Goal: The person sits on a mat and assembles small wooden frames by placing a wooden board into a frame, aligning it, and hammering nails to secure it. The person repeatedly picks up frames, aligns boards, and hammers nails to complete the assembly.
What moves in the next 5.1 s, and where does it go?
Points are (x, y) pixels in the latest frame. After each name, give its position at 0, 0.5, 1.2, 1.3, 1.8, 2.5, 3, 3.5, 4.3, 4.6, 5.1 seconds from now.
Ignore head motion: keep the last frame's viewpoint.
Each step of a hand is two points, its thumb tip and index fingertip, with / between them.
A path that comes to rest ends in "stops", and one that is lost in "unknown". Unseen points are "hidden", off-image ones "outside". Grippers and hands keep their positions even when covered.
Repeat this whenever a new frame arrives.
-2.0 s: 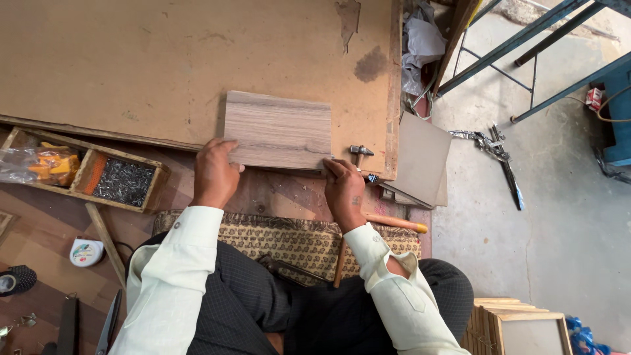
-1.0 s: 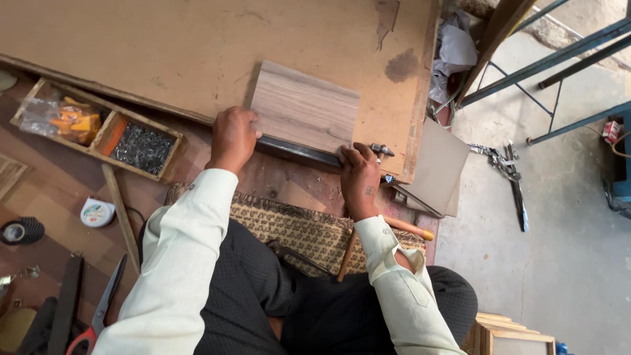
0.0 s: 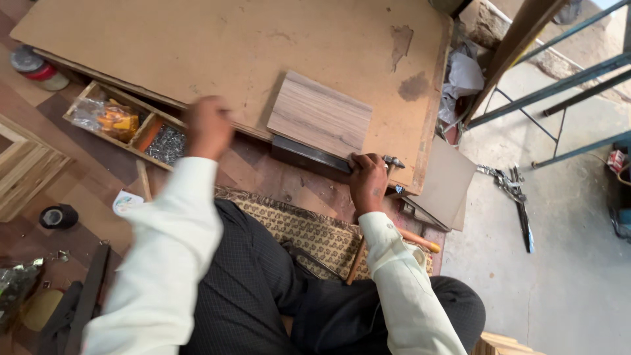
small hammer with wooden handle: (375, 212) (375, 212) (375, 212) (375, 212) (375, 212) (375, 212) (379, 205) (359, 199) stops
left hand: (225, 118)/(226, 118) (186, 154)/(192, 148) (184, 131)/(185, 126) (179, 129)/(182, 124) (263, 119)/(264, 110) (339, 149)/(341, 150) (341, 155)/(343, 153) (341, 154)/(342, 153) (333, 148)/(336, 148) stops
right hand: (355, 165)/(354, 157) (352, 163)/(353, 156) (354, 152)/(358, 148) (354, 150)/(359, 147) (352, 153)/(355, 151) (363, 191)/(378, 184) (365, 230)/(354, 227) (349, 241)/(357, 232) (351, 241)/(358, 230) (351, 239)/(357, 228) (356, 240)/(362, 231)

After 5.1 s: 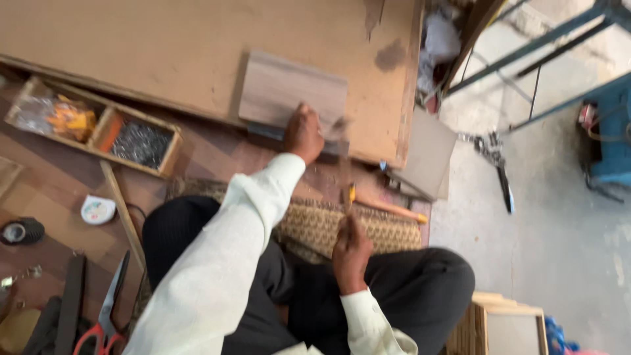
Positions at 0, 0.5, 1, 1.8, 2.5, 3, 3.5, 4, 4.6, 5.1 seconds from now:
wood-grain board on frame: (293, 95) (293, 95) (298, 96) (310, 99) (313, 100) stops
small hammer with wooden handle: (345, 182) (346, 187) (321, 178) (322, 177) (319, 178) (321, 178) (320, 176) (319, 176) (317, 176) (310, 173)
left hand: (313, 129)/(316, 129) (293, 127)/(296, 122) (260, 123)/(261, 110) (258, 124)/(262, 116) (207, 112)/(208, 106) (151, 144)/(155, 140) (153, 121)/(153, 118) (275, 117)/(278, 116) (280, 122)/(282, 120) (282, 122)/(284, 121)
right hand: (346, 222)/(352, 212) (344, 215)/(350, 208) (323, 210)/(326, 202) (323, 210)/(325, 201) stops

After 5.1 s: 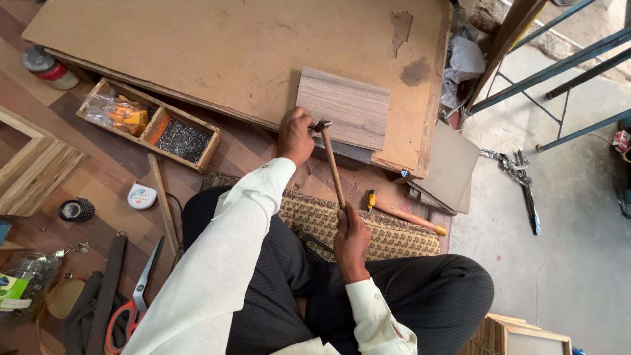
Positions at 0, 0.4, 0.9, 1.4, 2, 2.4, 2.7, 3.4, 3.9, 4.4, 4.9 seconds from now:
wood-grain board on frame: (342, 107) (341, 109) (342, 110) (343, 109) (340, 110) (344, 117) (352, 145) (331, 126) (332, 123) (334, 112) (334, 111)
small hammer with wooden handle: (335, 177) (347, 173) (361, 169) (347, 167) (393, 193) stops
left hand: (310, 130)/(313, 129) (309, 130)/(312, 129) (302, 127)/(308, 118) (301, 127)/(305, 118) (301, 118)/(292, 110) (308, 127)/(303, 120) (318, 145)/(314, 160) (283, 130)/(278, 123) (285, 135)/(280, 122) (287, 131)/(290, 128) (284, 126)/(286, 125)
right hand: (341, 212)/(345, 202) (350, 211)/(355, 200) (356, 210)/(362, 196) (350, 207)/(357, 196) (381, 213)/(375, 212) (364, 205)/(371, 196) (348, 180)/(341, 177) (367, 169)/(380, 162) (359, 170)/(379, 160) (366, 155)/(372, 148) (369, 153)/(370, 146)

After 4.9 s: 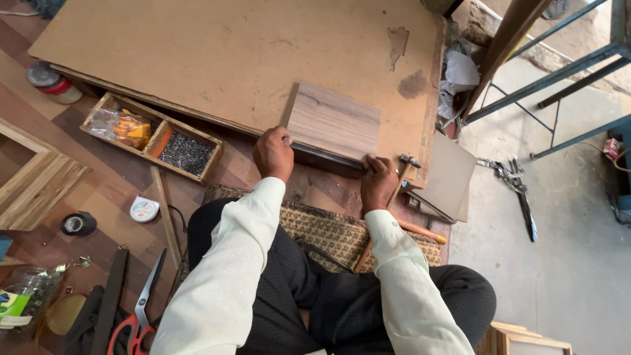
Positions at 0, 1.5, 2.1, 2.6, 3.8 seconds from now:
left hand: (285, 137)/(288, 136) (204, 157)/(206, 160) (238, 130)/(238, 130) (348, 151)/(352, 151) (348, 156)/(353, 155)
right hand: (368, 162)/(369, 156) (374, 159)/(376, 153) (371, 161)/(371, 156) (364, 165)/(362, 158) (371, 244)/(380, 234)

